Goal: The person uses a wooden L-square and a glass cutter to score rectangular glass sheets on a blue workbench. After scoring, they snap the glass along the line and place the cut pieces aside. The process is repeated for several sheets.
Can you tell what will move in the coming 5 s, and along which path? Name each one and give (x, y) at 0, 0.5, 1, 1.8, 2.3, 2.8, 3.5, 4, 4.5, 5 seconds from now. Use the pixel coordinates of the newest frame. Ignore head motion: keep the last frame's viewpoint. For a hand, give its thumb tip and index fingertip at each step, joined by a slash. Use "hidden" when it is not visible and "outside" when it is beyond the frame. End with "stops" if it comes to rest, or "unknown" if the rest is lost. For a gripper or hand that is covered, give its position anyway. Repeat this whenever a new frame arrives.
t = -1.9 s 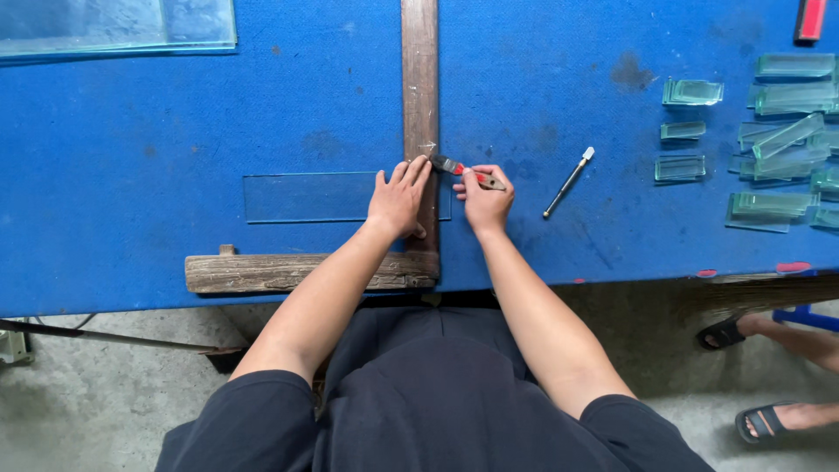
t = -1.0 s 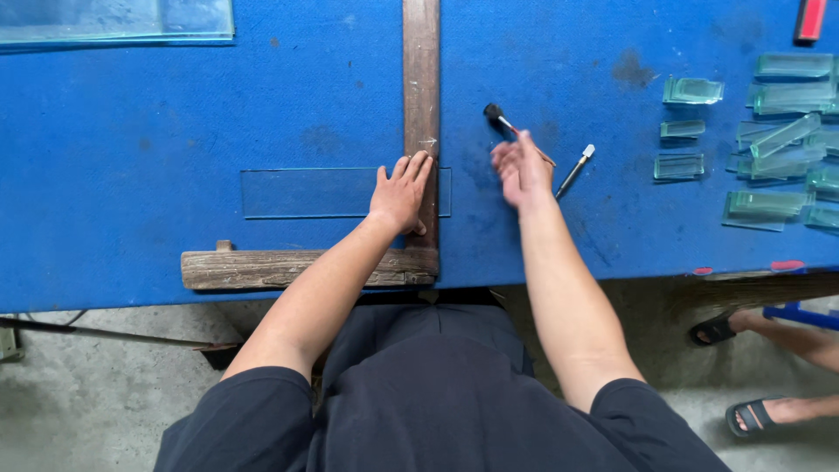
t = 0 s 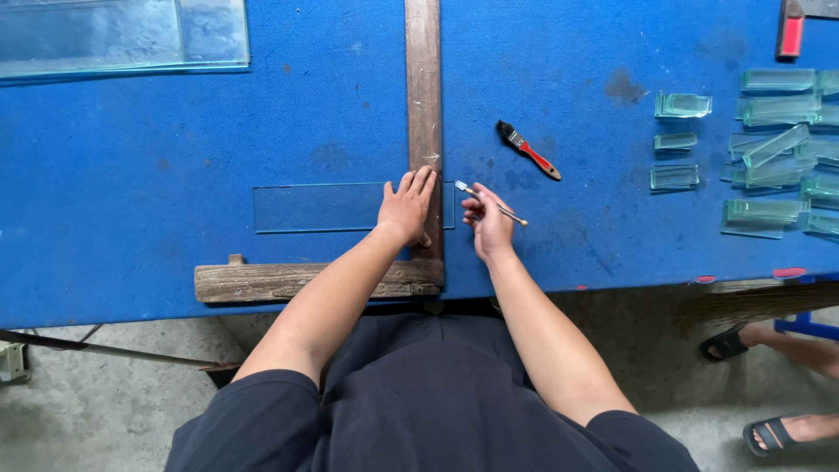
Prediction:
wooden L-square: (425, 157) (425, 157) (425, 157) (425, 157) (425, 157) (425, 157) (425, 157) (425, 157) (352, 158) (250, 162)
red-handled paintbrush: (528, 151) (528, 151) (528, 151) (528, 151) (528, 151) (528, 151) (528, 151) (528, 151) (528, 151) (524, 174)
pen-shaped glass cutter: (490, 203) (450, 210) (450, 203) (448, 234) (583, 225) (498, 205) (453, 231) (508, 230) (578, 202) (566, 196)
left hand: (429, 249)/(432, 174) (426, 248)/(433, 182) (424, 214)/(439, 183) (422, 213)/(437, 184) (427, 247)/(435, 183) (428, 247)/(435, 180) (428, 245)/(435, 183) (433, 254)/(423, 193) (307, 305)/(318, 246) (208, 245)/(205, 218)
right hand: (480, 194)/(474, 184) (440, 201)/(444, 188) (442, 194)/(442, 185) (443, 224)/(438, 214) (585, 205)/(560, 206) (497, 193)/(483, 194) (445, 223)/(443, 216) (490, 229)/(486, 231) (590, 183)/(595, 176) (533, 151)/(531, 167)

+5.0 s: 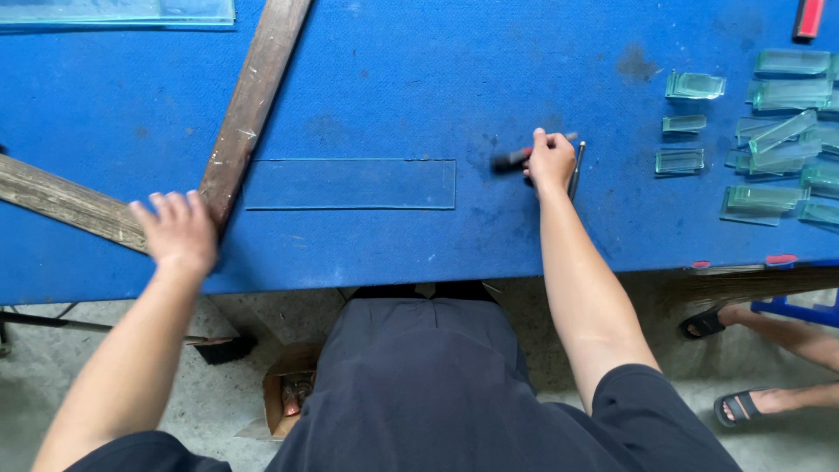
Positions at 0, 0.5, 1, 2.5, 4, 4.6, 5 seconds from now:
wooden L-square: (239, 132) (236, 134) (236, 134) (236, 134) (235, 130) (240, 132) (380, 154)
red-handled paintbrush: (530, 153) (468, 242) (459, 237) (448, 241) (448, 241) (448, 241) (490, 229)
small narrow glass piece: hidden hidden hidden (457, 174) (683, 161) stops
left hand: (196, 221)/(191, 191) (408, 219)/(430, 154) (411, 206)/(421, 154) (430, 161)/(410, 124) (259, 248)/(182, 198) (236, 245)/(172, 199) (399, 271)/(352, 220)
right hand: (539, 129)/(536, 146) (468, 250)/(467, 233) (452, 242)/(453, 220) (461, 145)/(473, 129) (662, 171)/(737, 146) (467, 224)/(478, 229) (489, 234)/(494, 225)

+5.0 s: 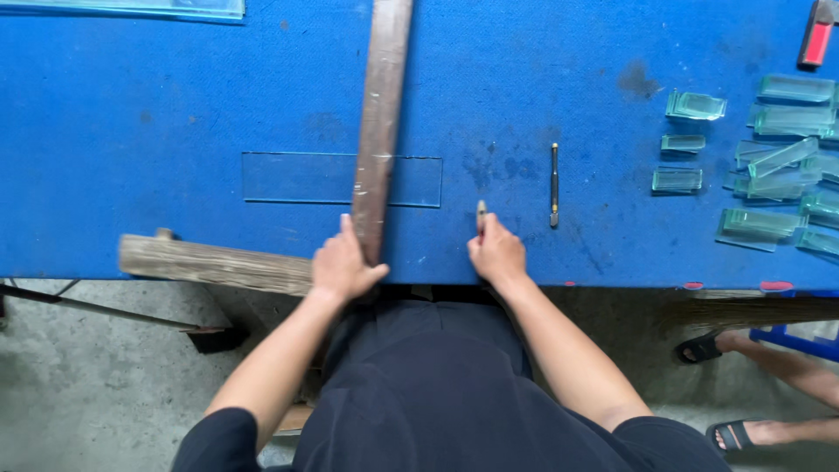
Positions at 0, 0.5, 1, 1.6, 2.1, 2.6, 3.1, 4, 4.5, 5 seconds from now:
wooden L-square: (375, 155) (415, 146) stops
red-handled paintbrush: (481, 236) (523, 240) (522, 240) (515, 232) (473, 133) (491, 214) (484, 189) stops
pen-shaped glass cutter: (554, 185) (554, 185) (554, 185) (554, 185) (554, 185) (554, 185) (543, 184) (473, 178) (436, 190) (440, 193)
left hand: (385, 271)/(342, 217) (431, 251)/(387, 206) (433, 250)/(388, 206) (413, 232)/(418, 159) (411, 235)/(416, 158) (411, 235)/(416, 159) (411, 236)/(415, 160) (412, 235)/(421, 162) (415, 222)/(426, 166) (410, 199)/(432, 168)
right hand: (478, 240)/(484, 232) (518, 240)/(528, 233) (520, 235)/(529, 230) (507, 228)/(528, 207) (476, 125)/(479, 127) (493, 200)/(494, 203) (537, 184)/(543, 176) (461, 174)/(461, 164) (430, 177)/(434, 172) (435, 180)/(436, 173)

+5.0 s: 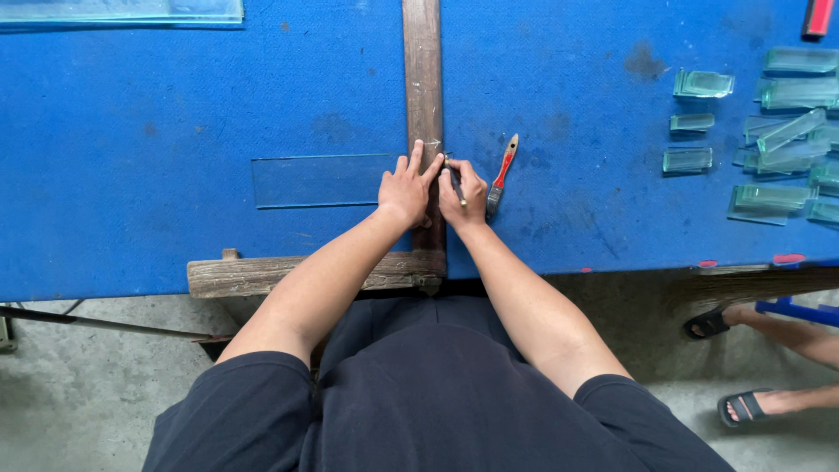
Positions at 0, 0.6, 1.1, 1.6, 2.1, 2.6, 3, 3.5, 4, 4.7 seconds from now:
wooden L-square: (425, 143) (425, 143) (425, 143) (425, 143) (425, 143) (425, 143) (397, 139) (263, 144) stops
red-handled paintbrush: (502, 177) (502, 177) (502, 177) (502, 177) (502, 177) (502, 177) (502, 177) (483, 204) (447, 237) (446, 238)
pen-shaped glass cutter: (455, 182) (455, 180) (457, 164) (456, 190) (454, 216) (482, 217) (578, 205) stops
left hand: (425, 190)/(445, 157) (428, 193)/(446, 155) (424, 187)/(445, 156) (425, 187)/(446, 158) (428, 215)/(441, 158) (430, 225)/(430, 158) (365, 289)/(381, 231) (265, 229)/(257, 184) (406, 200)/(424, 138) (421, 200)/(417, 137)
right hand: (448, 169)/(448, 163) (448, 165)/(448, 161) (447, 155)/(449, 157) (450, 182)/(450, 183) (448, 206)/(447, 206) (468, 208)/(464, 213) (569, 158)/(587, 162) (479, 208)/(487, 184) (442, 240)/(447, 214) (444, 221)/(450, 206)

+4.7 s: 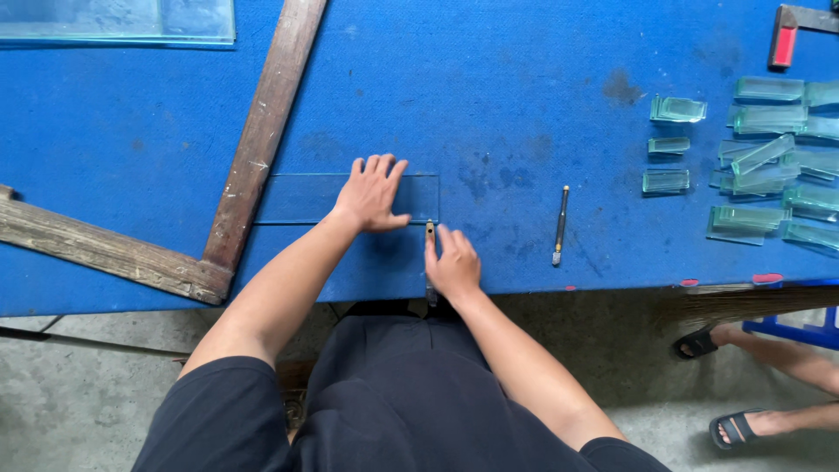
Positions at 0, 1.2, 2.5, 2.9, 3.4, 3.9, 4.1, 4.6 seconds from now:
wooden L-square: (250, 163) (250, 163) (250, 163) (250, 163) (235, 193) (348, 183) (392, 172) (395, 172)
red-handled paintbrush: (431, 260) (430, 262) (430, 262) (430, 262) (430, 265) (512, 236) (523, 233) (504, 220)
small narrow glass piece: hidden (431, 194) (642, 208) (668, 207) stops
left hand: (407, 221)/(403, 161) (403, 166)/(373, 134) (404, 170)/(373, 135) (324, 182)/(262, 158) (239, 273)/(198, 253) (363, 286)/(321, 269) (418, 276)/(375, 263) (422, 273)/(379, 262)
right hand: (430, 243)/(436, 227) (444, 178)/(454, 151) (620, 220)/(685, 177) (640, 207)/(724, 196) (426, 275)/(443, 266) (507, 245)/(514, 244) (516, 238)/(523, 237) (490, 214)/(497, 220)

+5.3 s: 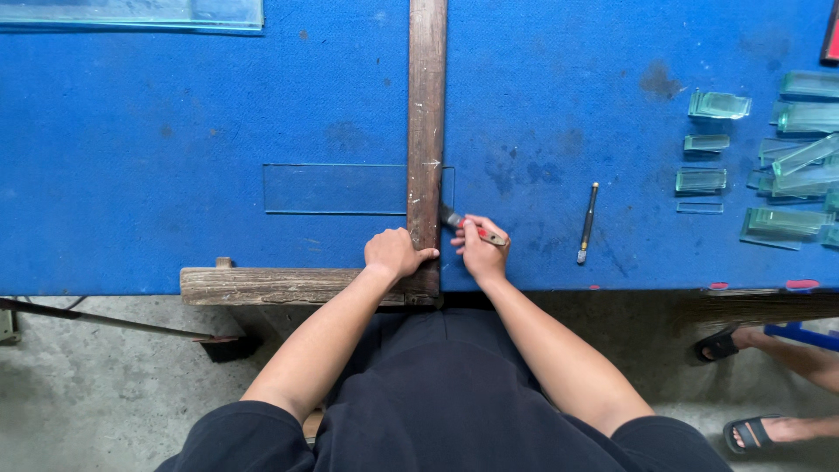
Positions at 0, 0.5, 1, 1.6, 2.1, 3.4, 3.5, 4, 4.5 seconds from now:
red-handled paintbrush: (473, 229) (498, 145) (506, 145) stops
pen-shaped glass cutter: (587, 223) (587, 223) (581, 222) (513, 198) (478, 199) (454, 200) (457, 191) (455, 198) (452, 237)
left hand: (438, 251)/(401, 247) (439, 253)/(400, 251) (434, 234)/(404, 234) (474, 204)/(468, 190) (428, 192)/(424, 172) (433, 220)/(437, 177) stops
right hand: (466, 221)/(462, 216) (500, 138)/(493, 144) (573, 231)/(587, 219) (504, 197)/(502, 191) (467, 194)/(468, 181) (445, 188)/(442, 181) (446, 183)/(442, 178) (444, 193)/(441, 190) (446, 228)/(441, 223)

